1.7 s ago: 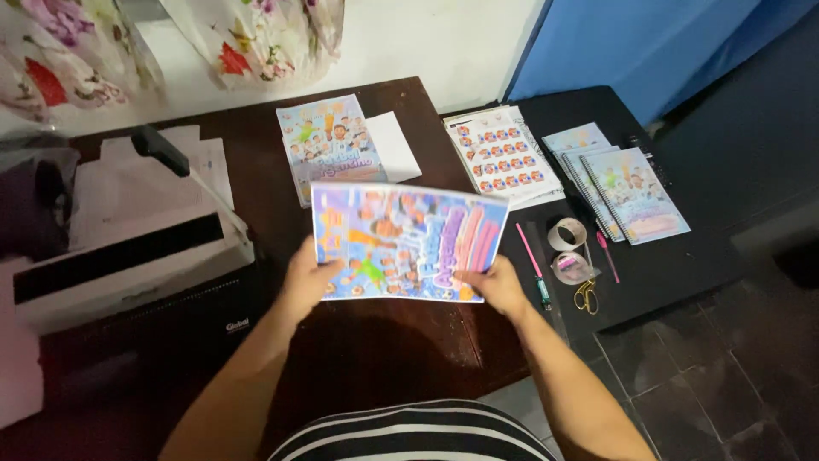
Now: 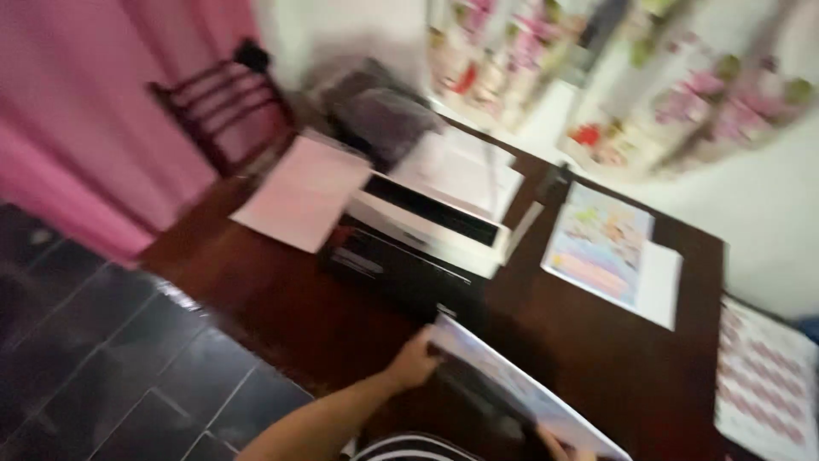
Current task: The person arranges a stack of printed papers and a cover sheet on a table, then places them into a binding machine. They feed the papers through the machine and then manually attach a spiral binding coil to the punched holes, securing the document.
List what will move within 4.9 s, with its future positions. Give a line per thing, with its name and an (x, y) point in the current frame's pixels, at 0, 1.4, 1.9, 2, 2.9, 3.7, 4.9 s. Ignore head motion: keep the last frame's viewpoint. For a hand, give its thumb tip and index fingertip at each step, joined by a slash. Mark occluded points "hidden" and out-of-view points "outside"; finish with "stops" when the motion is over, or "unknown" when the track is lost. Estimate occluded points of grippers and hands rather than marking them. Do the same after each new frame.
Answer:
punched paper stack with colorful Futbol Argentino cover: (518, 394) (425, 190) (417, 189) (415, 188) (419, 197) stops
black spiral binding coil: hidden hidden hidden hidden hidden (330, 182) (252, 189)
pair of black spiral binding coils: hidden hidden hidden hidden (354, 116) (344, 153) (270, 177)
left hand: (448, 356)/(450, 335) (393, 197)/(385, 178) (373, 199)/(380, 195) (367, 164)/(373, 159) (350, 130)/(350, 119) (336, 212)/(339, 204) (231, 169)/(264, 153)
right hand: (543, 437)/(550, 448) (454, 274)/(460, 271) (458, 279)/(461, 279) (457, 278)/(460, 278) (523, 295)/(510, 294) (350, 191)/(351, 198) (287, 223)/(286, 203)

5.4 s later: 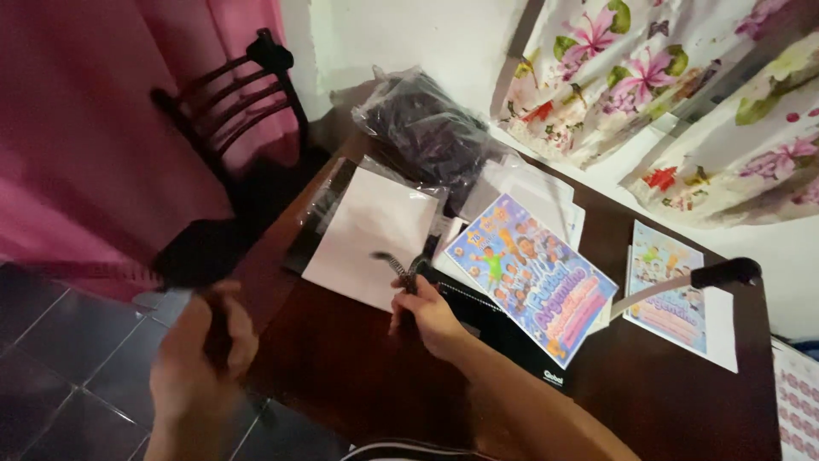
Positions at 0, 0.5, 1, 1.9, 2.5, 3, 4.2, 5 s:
black spiral binding coil: (192, 292) (252, 356) (323, 301) (619, 432) outside (532, 388) stops
pair of black spiral binding coils: (408, 282) (423, 223) (405, 227) stops
left hand: (197, 300)/(234, 290) (245, 350)/(266, 340) (327, 332)/(341, 324) (604, 416)/(625, 392) (529, 460)/(536, 445) (514, 361)/(511, 356) (512, 370)/(510, 366) (511, 370)/(510, 368)
right hand: (398, 298)/(395, 285) (418, 193)/(421, 195) (382, 288)/(380, 272) outside/(589, 445) outside (538, 397)/(539, 389) (545, 387)/(548, 380) (541, 382)/(544, 377)

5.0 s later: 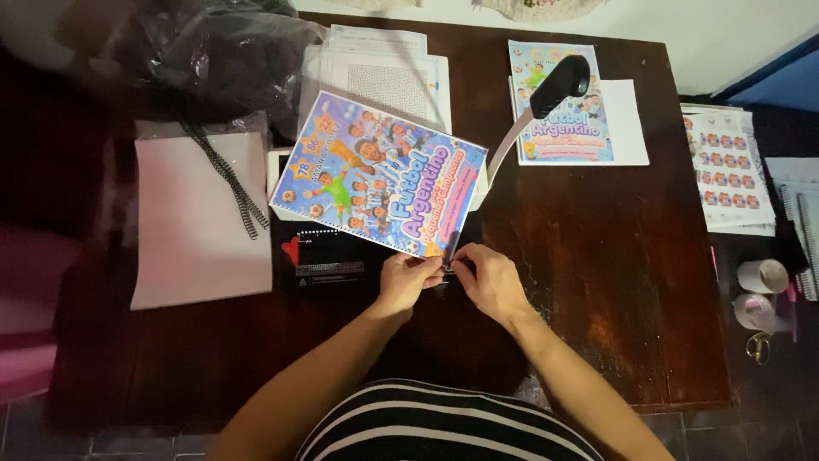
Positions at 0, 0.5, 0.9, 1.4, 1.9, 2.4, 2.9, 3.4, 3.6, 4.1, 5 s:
right hand: (456, 266)/(458, 259) (454, 271)/(458, 261) (451, 273)/(455, 263) (454, 274)/(457, 269) (452, 273)/(456, 267) (443, 274)/(447, 271) (447, 269)/(449, 278) (449, 254)/(452, 281) (451, 253)/(447, 273) (454, 261)/(452, 261) (451, 268)/(454, 279)

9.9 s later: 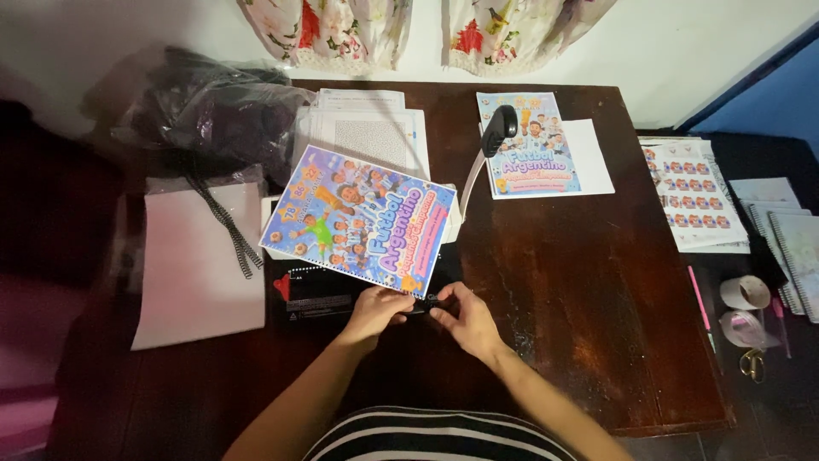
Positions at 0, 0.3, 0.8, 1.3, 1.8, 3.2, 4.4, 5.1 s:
black spiral binding coil: (431, 302) (435, 300) (432, 301) (433, 294) (433, 293) (443, 290) stops
right hand: (433, 311)/(442, 300) (438, 300)/(439, 297) (436, 303)/(440, 305) (439, 300)/(447, 292) (438, 295)/(444, 295) (446, 287)/(446, 304) (441, 291)/(445, 293) (440, 293)/(445, 292)

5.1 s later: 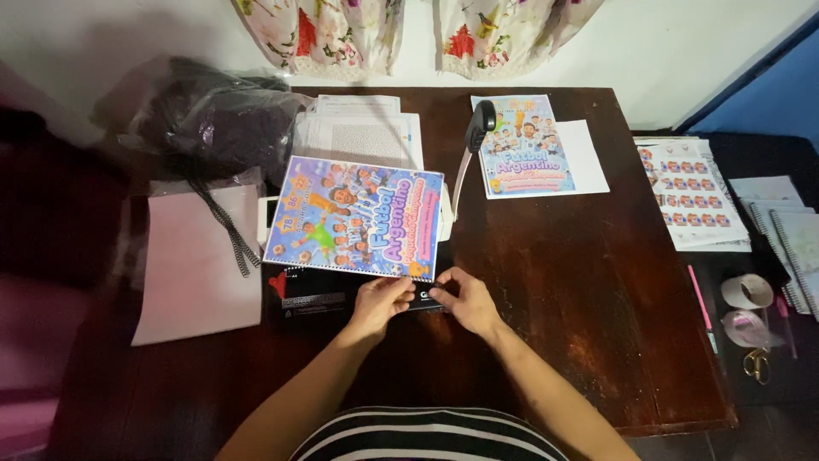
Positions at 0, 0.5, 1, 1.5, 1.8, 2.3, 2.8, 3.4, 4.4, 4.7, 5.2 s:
left hand: (407, 281)/(408, 281) (407, 282)/(409, 279) (406, 280)/(406, 282) (406, 280)/(405, 280) (403, 279)/(404, 287) (403, 281)/(404, 285) (405, 277)/(407, 280) (353, 307)/(346, 299) (409, 270)/(407, 276) stops
right hand: (433, 288)/(439, 288) (440, 290)/(445, 289) (438, 284)/(444, 295) (436, 288)/(438, 297) (438, 287)/(442, 298) (437, 286)/(440, 297) (439, 286)/(444, 293) (437, 286)/(443, 288) (444, 276)/(446, 293) stops

